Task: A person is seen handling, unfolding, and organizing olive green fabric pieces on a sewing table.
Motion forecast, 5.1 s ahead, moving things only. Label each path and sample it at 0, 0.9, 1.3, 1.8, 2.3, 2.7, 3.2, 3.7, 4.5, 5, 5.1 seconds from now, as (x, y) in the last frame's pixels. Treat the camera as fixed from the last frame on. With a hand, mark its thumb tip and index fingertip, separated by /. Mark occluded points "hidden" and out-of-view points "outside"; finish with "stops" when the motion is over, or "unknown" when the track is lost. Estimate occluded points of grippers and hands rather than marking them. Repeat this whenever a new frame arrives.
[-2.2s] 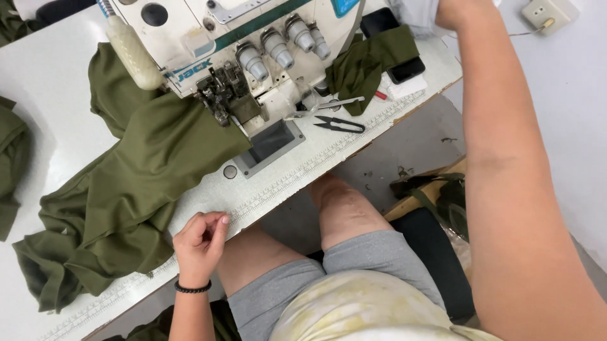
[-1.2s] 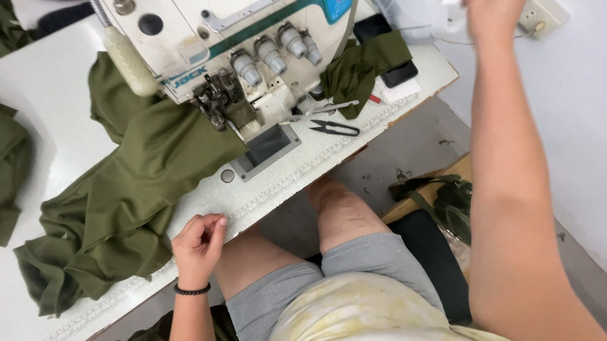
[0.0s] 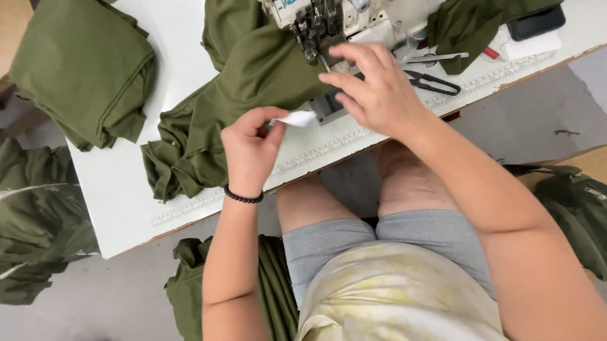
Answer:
olive green shirt: (228, 104) (242, 100) (244, 99) (231, 98) (227, 97) (226, 97) (216, 105) (200, 123) (214, 125) (204, 135) (207, 134)
small white label: (296, 118) (325, 63) (325, 63) (321, 64) (323, 64) (322, 64) (322, 67) hidden hidden (318, 151) (334, 154)
left hand: (277, 124)/(285, 117) (309, 109)/(301, 123) (313, 109)/(301, 118) (306, 79)/(308, 70) (305, 79)/(309, 70) (306, 79)/(309, 70) (294, 68)/(295, 50) (269, 38)/(258, 37) (339, 148)/(341, 136) (284, 148)/(284, 155) (278, 145)/(276, 149)
right hand: (336, 88)/(325, 77) (321, 93)/(315, 90) (325, 93)/(321, 92) (317, 90)/(327, 93) (321, 86)/(347, 87) (321, 86)/(345, 86) (319, 76)/(342, 70) (339, 112)/(350, 106) (338, 148)/(353, 100) (352, 174)/(349, 175) (357, 177)/(353, 177)

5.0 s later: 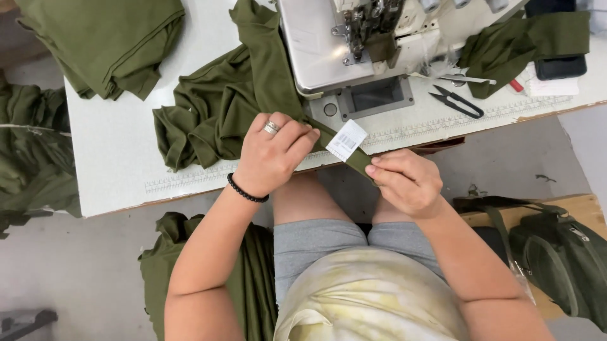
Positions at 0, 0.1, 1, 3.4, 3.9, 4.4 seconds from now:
olive green shirt: (232, 99) (234, 100) (212, 111) hidden (275, 118) (300, 114)
small white label: (346, 139) (361, 146) hidden hidden (282, 174) hidden
left hand: (314, 128)/(312, 136) (306, 125)/(303, 129) (101, 127)/(46, 119) unknown
right hand: (373, 170)/(370, 170) (377, 174)/(373, 173) (314, 129)/(313, 137) unknown

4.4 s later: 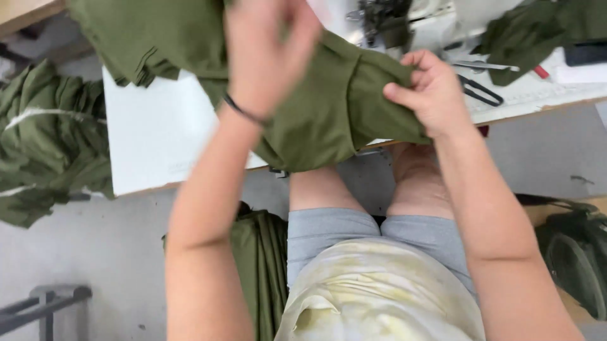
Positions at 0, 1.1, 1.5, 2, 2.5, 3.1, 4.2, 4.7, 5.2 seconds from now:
olive green shirt: (313, 99) (258, 53) (270, 34) (271, 38) (289, 48) (265, 33) (279, 28) (283, 17) (283, 17)
olive green collar band: (517, 40) (517, 40) (517, 40) (514, 32) (459, 50) (368, 78) (363, 94) stops
left hand: (364, 55)/(325, 71) (332, 13)/(313, 17) (339, 6)/(326, 10) (360, 49)/(353, 48) (424, 82)/(418, 22) (353, 70)/(352, 66) (355, 83)/(354, 89) stops
right hand: (387, 88)/(403, 67) (381, 93)/(371, 46) (476, 73)/(484, 67) (543, 16)/(552, 9) unknown

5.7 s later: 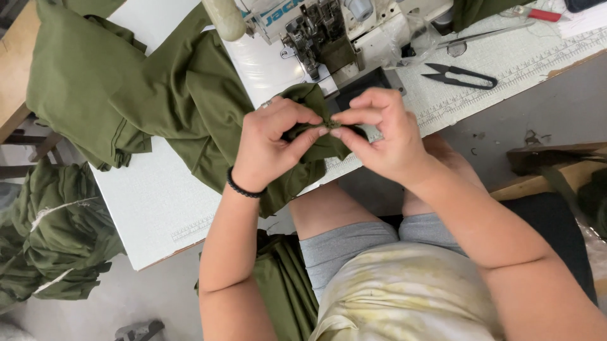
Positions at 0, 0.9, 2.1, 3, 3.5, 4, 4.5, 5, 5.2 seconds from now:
olive green shirt: (209, 114) (197, 126) (200, 145) (210, 99) (197, 135) (174, 172) (177, 156) (195, 156) (200, 150)
olive green collar band: (332, 134) (338, 126) (325, 136) (313, 94) (312, 100) (310, 106) (279, 81) (299, 100) (305, 107)
left hand: (321, 124)/(321, 122) (313, 117)/(303, 114) (315, 128)/(297, 131) (279, 47)/(257, 50) (280, 35)/(263, 35) (255, 94)/(256, 96) (259, 62)/(251, 75) (286, 77)/(277, 55) (292, 99)/(282, 76)
right hand: (338, 129)/(356, 107) (352, 123)/(336, 124) (347, 136)/(333, 134) (326, 80)/(352, 98) (326, 77)/(349, 94) (324, 95)/(342, 96) (288, 131)/(281, 99) (312, 138)/(317, 98) (313, 146)/(335, 119)

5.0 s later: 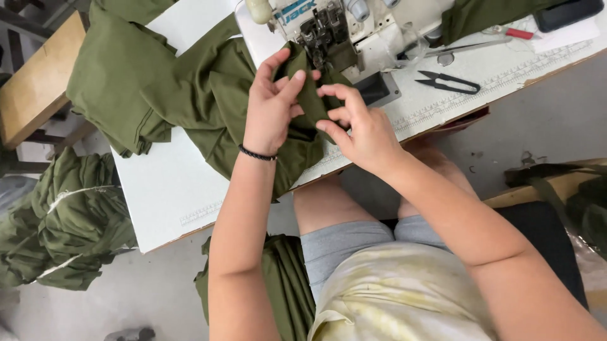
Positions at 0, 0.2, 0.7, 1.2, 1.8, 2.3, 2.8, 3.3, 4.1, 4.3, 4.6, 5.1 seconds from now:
olive green shirt: (228, 109) (232, 104) (231, 105) (231, 105) (231, 105) (227, 117) (217, 98) (239, 113) (245, 100) (247, 99) (238, 101) (218, 97)
olive green collar band: (309, 95) (314, 102) (316, 99) (295, 100) (291, 88) (331, 101) (302, 83) (326, 84) (326, 92) (332, 94) (335, 108) (325, 94)
left hand: (300, 74)/(293, 58) (303, 95)/(295, 77) (303, 77)/(288, 70) (273, 98)/(256, 57) (232, 98)/(243, 38) (298, 87)/(282, 75) (297, 116)/(297, 113) (318, 164)/(268, 100) (318, 148)/(341, 128) (322, 140)/(324, 141) (304, 107)/(308, 104) (312, 112)/(318, 112)
right hand: (319, 128)/(325, 93) (319, 134)/(340, 110) (322, 127)/(348, 110) (307, 121)/(325, 87) (310, 110)/(338, 75) (355, 142)/(371, 126) (324, 119)/(307, 90) (325, 131)/(346, 93) (333, 161)/(351, 155) (337, 156)/(359, 153) (346, 151)/(366, 152) (327, 148)/(347, 130)

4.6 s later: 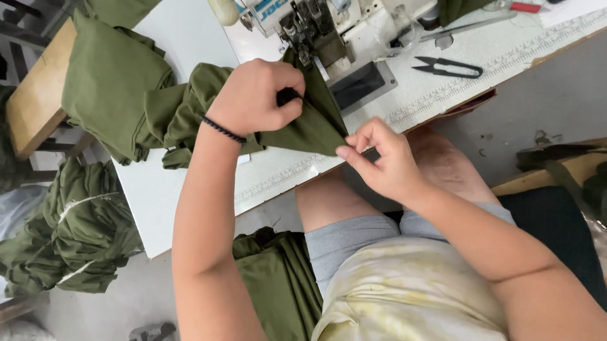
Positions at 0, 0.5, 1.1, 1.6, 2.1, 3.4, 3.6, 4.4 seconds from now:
olive green shirt: (218, 109) (196, 107) (229, 117) (225, 118) (229, 122) (193, 103) (190, 106) (209, 123)
olive green collar band: (327, 104) (315, 91) (321, 90) (318, 88) (319, 84) (319, 90) (315, 86) (320, 89)
left hand: (295, 105)/(298, 102) (301, 111)/(308, 110) (282, 78)/(292, 69) (277, 85)/(291, 70) (284, 83)/(289, 78) (280, 91)/(285, 96) (289, 128)/(290, 132) (295, 101)/(292, 93)
right hand: (342, 148)/(362, 148) (321, 146)/(340, 126) (327, 132)/(345, 113) (327, 134)/(337, 106) (330, 116)/(334, 100) (347, 133)/(344, 112) (344, 119)/(339, 96) (332, 137)/(345, 101)

